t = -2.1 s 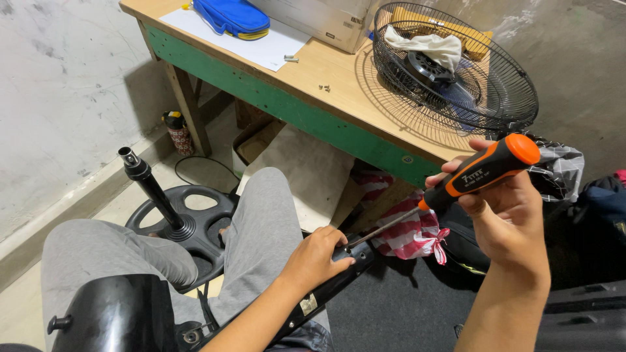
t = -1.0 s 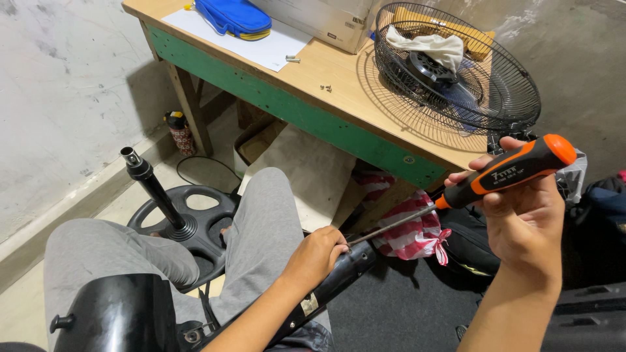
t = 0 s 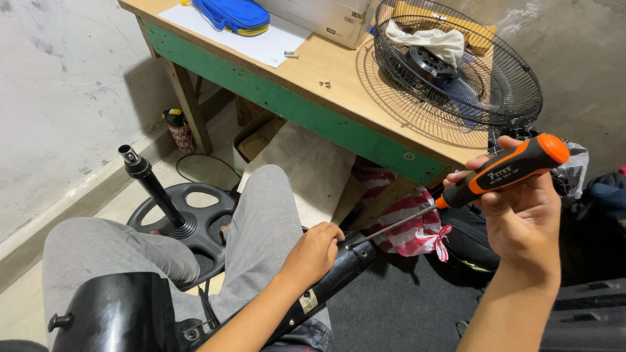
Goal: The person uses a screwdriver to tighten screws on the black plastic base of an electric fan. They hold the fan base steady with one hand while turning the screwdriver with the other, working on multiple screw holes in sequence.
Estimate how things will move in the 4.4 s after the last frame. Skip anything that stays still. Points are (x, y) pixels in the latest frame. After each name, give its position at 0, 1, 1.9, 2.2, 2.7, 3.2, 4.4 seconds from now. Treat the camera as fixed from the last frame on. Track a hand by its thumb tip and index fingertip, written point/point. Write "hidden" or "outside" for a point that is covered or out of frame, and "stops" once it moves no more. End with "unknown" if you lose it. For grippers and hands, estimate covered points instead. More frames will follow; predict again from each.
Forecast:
orange and black screwdriver: (450, 198) (445, 200) (441, 211) (439, 210) (448, 213) (450, 211) (447, 225)
left hand: (334, 240)/(340, 237) (339, 246)/(344, 246) (349, 256)/(348, 243) (357, 255)/(352, 252) (349, 250)/(344, 248) (358, 264)/(347, 235) (356, 266)/(344, 237)
right hand: (490, 198)/(503, 148) (484, 200)/(496, 149) (452, 208)/(492, 177) (445, 198)/(488, 173) (512, 213)/(534, 151) (507, 200)/(538, 155) (497, 245)/(478, 205)

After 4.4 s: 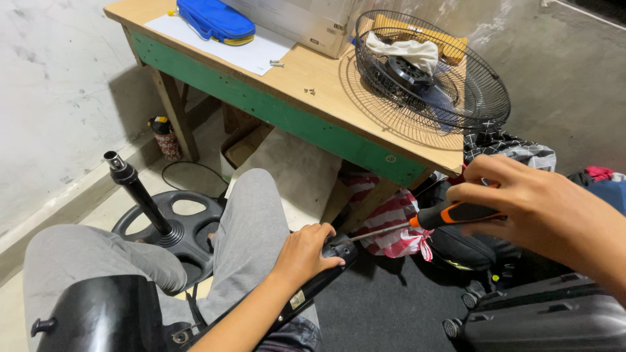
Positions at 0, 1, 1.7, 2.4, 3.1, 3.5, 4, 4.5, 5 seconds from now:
orange and black screwdriver: (424, 219) (426, 225) (423, 222) (417, 216) (415, 211) (417, 214) (420, 224) (416, 213) (413, 209)
right hand: (470, 236)/(451, 199) (464, 241)/(456, 213) (461, 230)/(444, 211) (452, 219)/(434, 203) (434, 211)/(426, 199) (443, 212)/(424, 202) (448, 235)/(417, 197) (440, 215)/(430, 201) (440, 206)/(414, 196)

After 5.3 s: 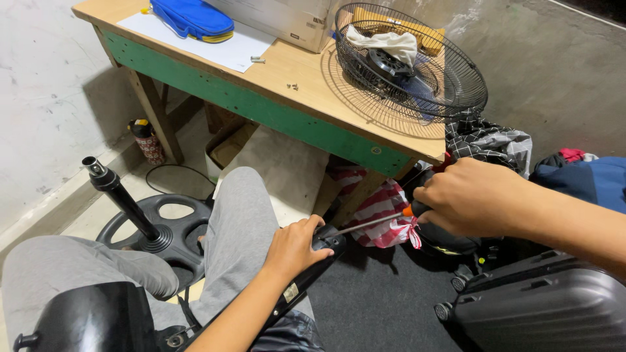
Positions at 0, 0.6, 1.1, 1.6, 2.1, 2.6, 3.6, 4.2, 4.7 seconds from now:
orange and black screwdriver: (411, 210) (398, 199) (415, 213) (413, 208) (447, 199) (356, 229) (384, 195) (297, 239) (299, 247)
black fan motor and neck housing: (282, 302) (282, 303) (282, 302) (282, 301) (283, 301) (280, 306) (240, 310) stops
left hand: (330, 254)/(319, 224) (332, 253)/(320, 224) (331, 252)/(319, 223) (332, 256)/(320, 223) (333, 257)/(317, 204) (334, 260)/(321, 205) (253, 331)/(244, 280) (250, 321)/(238, 269) (248, 281)/(245, 280)
right hand: (425, 223)/(433, 203) (425, 192)/(406, 182) (431, 230)/(417, 192) (418, 221)/(435, 205) (448, 199)/(479, 207) (342, 250)/(352, 244) (377, 217)/(379, 199) (288, 273)/(297, 247) (285, 277)/(287, 247)

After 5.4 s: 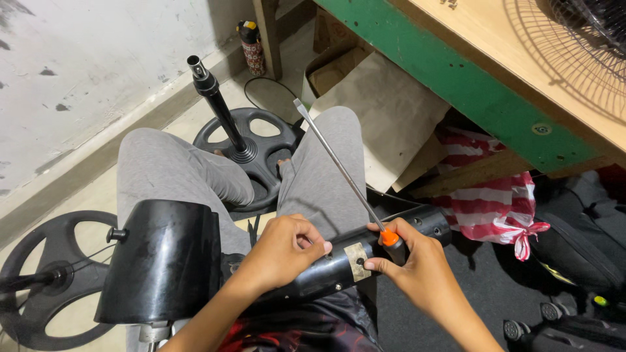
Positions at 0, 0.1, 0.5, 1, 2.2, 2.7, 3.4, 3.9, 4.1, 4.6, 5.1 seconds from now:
orange and black screwdriver: (388, 238) (388, 236) (385, 234) (384, 232) (521, 223) (503, 210) (455, 207) (446, 211) (439, 214) (398, 254) (417, 247)
left hand: (330, 248)/(321, 248) (330, 247)/(321, 248) (328, 248)/(324, 246) (328, 249)/(323, 246) (332, 300)/(319, 259) (329, 299)/(319, 258) (328, 301)/(319, 260) (327, 301)/(318, 259) (329, 302)/(318, 260) (332, 302)/(322, 262) (333, 301)/(324, 260)
right hand: (364, 262)/(378, 234) (363, 262)/(376, 231) (365, 259)/(379, 234) (363, 259)/(376, 232) (534, 254)/(517, 215) (553, 228)/(492, 200) (554, 229)/(433, 196) (530, 227)/(424, 202) (526, 227)/(431, 210) (437, 253)/(417, 243) (445, 239)/(420, 222)

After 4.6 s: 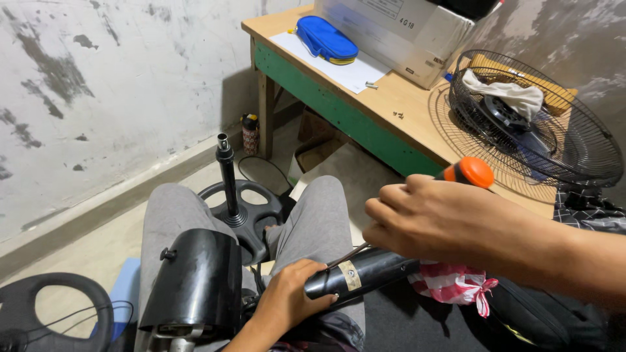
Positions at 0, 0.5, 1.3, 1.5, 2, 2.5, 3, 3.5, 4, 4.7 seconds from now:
orange and black screwdriver: (381, 235) (391, 228) (391, 224) (391, 228) (389, 228) (379, 223) (378, 221) (380, 226) (383, 225) (370, 219)
left hand: (333, 300)/(325, 269) (333, 300)/(326, 269) (334, 300)/(326, 267) (333, 301)/(327, 267) (333, 300)/(327, 266) (332, 298)/(327, 264) (332, 296)/(325, 266) (332, 297)/(325, 267) (332, 296)/(325, 264) (331, 303)/(318, 258)
right hand: (402, 233)/(391, 226) (406, 223)/(392, 212) (415, 214)/(407, 200) (404, 220)/(388, 207) (400, 223)/(393, 212) (398, 205)/(394, 197) (404, 203)/(393, 190) (400, 212)/(391, 204) (399, 213)/(399, 206) (398, 212)/(386, 201)

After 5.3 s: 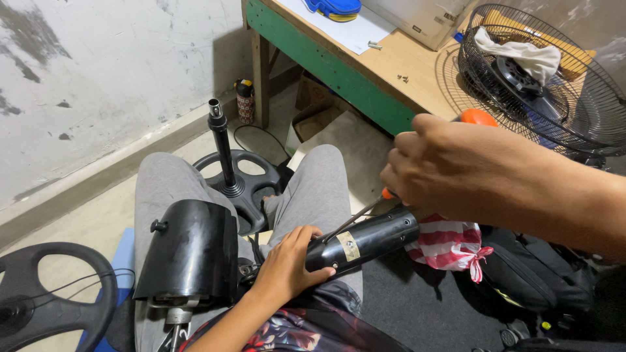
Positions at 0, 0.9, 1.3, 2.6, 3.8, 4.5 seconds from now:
left hand: (332, 274)/(317, 236) (330, 276)/(318, 234) (332, 275)/(319, 233) (339, 275)/(321, 232) (347, 237)/(341, 232) (351, 234)/(351, 226)
right hand: (426, 188)/(434, 170) (414, 186)/(393, 180) (394, 187)/(383, 177) (420, 189)/(423, 178) (403, 188)/(404, 171) (392, 192)/(395, 162)

